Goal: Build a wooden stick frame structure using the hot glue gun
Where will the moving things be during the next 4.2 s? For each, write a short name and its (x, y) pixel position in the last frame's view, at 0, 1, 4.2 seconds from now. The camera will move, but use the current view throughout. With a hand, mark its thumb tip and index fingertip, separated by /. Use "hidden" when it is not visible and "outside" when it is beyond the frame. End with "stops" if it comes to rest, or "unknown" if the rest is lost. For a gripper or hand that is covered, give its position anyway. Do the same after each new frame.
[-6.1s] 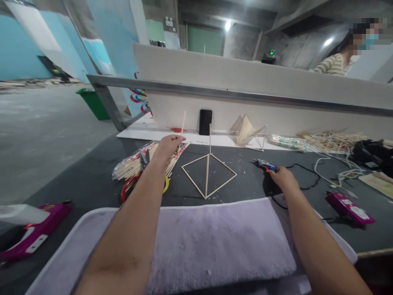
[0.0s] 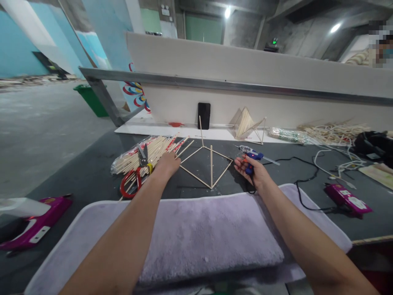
thin wooden stick: (178, 150) (175, 143) hidden
left hand: (179, 158)/(177, 160) (177, 146)/(180, 149) unknown
right hand: (246, 158)/(245, 157) (252, 155)/(251, 151) (249, 159)/(245, 161)

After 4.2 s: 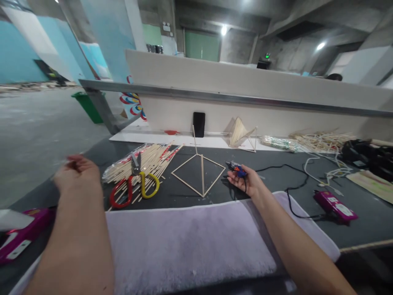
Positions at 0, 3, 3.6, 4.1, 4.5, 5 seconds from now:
thin wooden stick: hidden (94, 159) (152, 140) (238, 171) (235, 173) (230, 173)
right hand: (242, 167)/(238, 169) (247, 168)/(241, 178) (252, 164)/(249, 168) (234, 168)/(219, 175) (229, 167)/(226, 170) (223, 172)/(220, 174)

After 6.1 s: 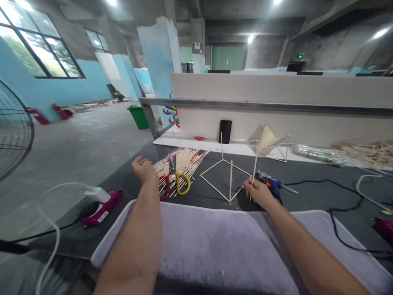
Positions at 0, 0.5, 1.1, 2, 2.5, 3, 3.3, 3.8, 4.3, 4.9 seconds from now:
thin wooden stick: (254, 176) (252, 176) (253, 174) (251, 175) (248, 175) (246, 174) (247, 175) (245, 172) stops
left hand: (148, 163)/(141, 157) (148, 164)/(143, 158) (151, 163)/(146, 156) outside unknown
right hand: (246, 185)/(244, 188) (245, 186)/(244, 189) (244, 186)/(243, 189) (245, 187)/(245, 177) (246, 188)/(245, 176) (246, 185)/(245, 180) (246, 184)/(245, 181) (246, 183)/(246, 188) stops

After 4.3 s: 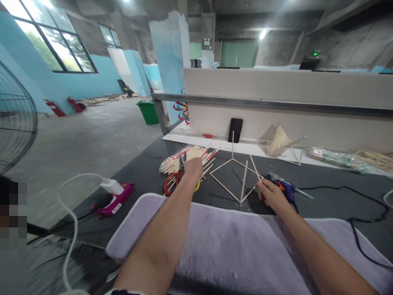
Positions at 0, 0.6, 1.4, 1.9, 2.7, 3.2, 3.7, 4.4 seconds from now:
thin wooden stick: (257, 173) (257, 172) (259, 173) (256, 174) (254, 182) (252, 187) stops
thin wooden stick: hidden hidden hidden hidden (198, 176) (201, 177) (198, 175) (205, 172)
left hand: (202, 166)/(200, 165) (207, 172)/(205, 169) (211, 161)/(208, 158) (185, 161)/(179, 150) (202, 176)/(205, 170) (203, 181)/(207, 176) (202, 178)/(204, 172) (200, 183)/(204, 176)
right hand: (258, 184)/(256, 188) (259, 184)/(257, 187) (260, 182)/(258, 185) (259, 185)/(259, 189) (246, 175)/(243, 153) (230, 209)/(222, 201) (221, 197)/(218, 184) (201, 188)/(192, 179)

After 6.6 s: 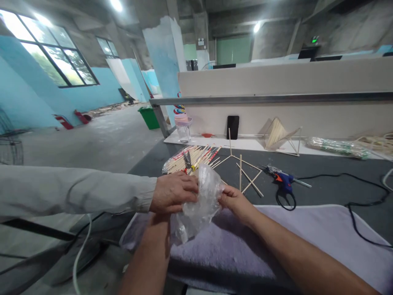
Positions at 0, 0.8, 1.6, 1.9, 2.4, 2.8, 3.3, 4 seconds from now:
thin wooden stick: hidden hidden (180, 169) (211, 166) (204, 165) (208, 165) stops
clear plastic bag with green print: (200, 203) (200, 199) (205, 218) (207, 223) (205, 220) (207, 222) (218, 216) (212, 227)
left hand: (192, 209)/(198, 203) (199, 199)/(201, 198) (178, 175)/(185, 167) (207, 175)/(208, 174) (195, 176)/(197, 174) (203, 174)/(200, 175) (214, 201)/(213, 205) (195, 176)/(198, 175)
right hand: (217, 199)/(214, 196) (223, 199)/(213, 180) (249, 222)/(250, 224) (252, 233)/(249, 232) (259, 244)/(249, 250) (255, 235)/(248, 238) (248, 212)/(247, 211) (260, 237)/(243, 235)

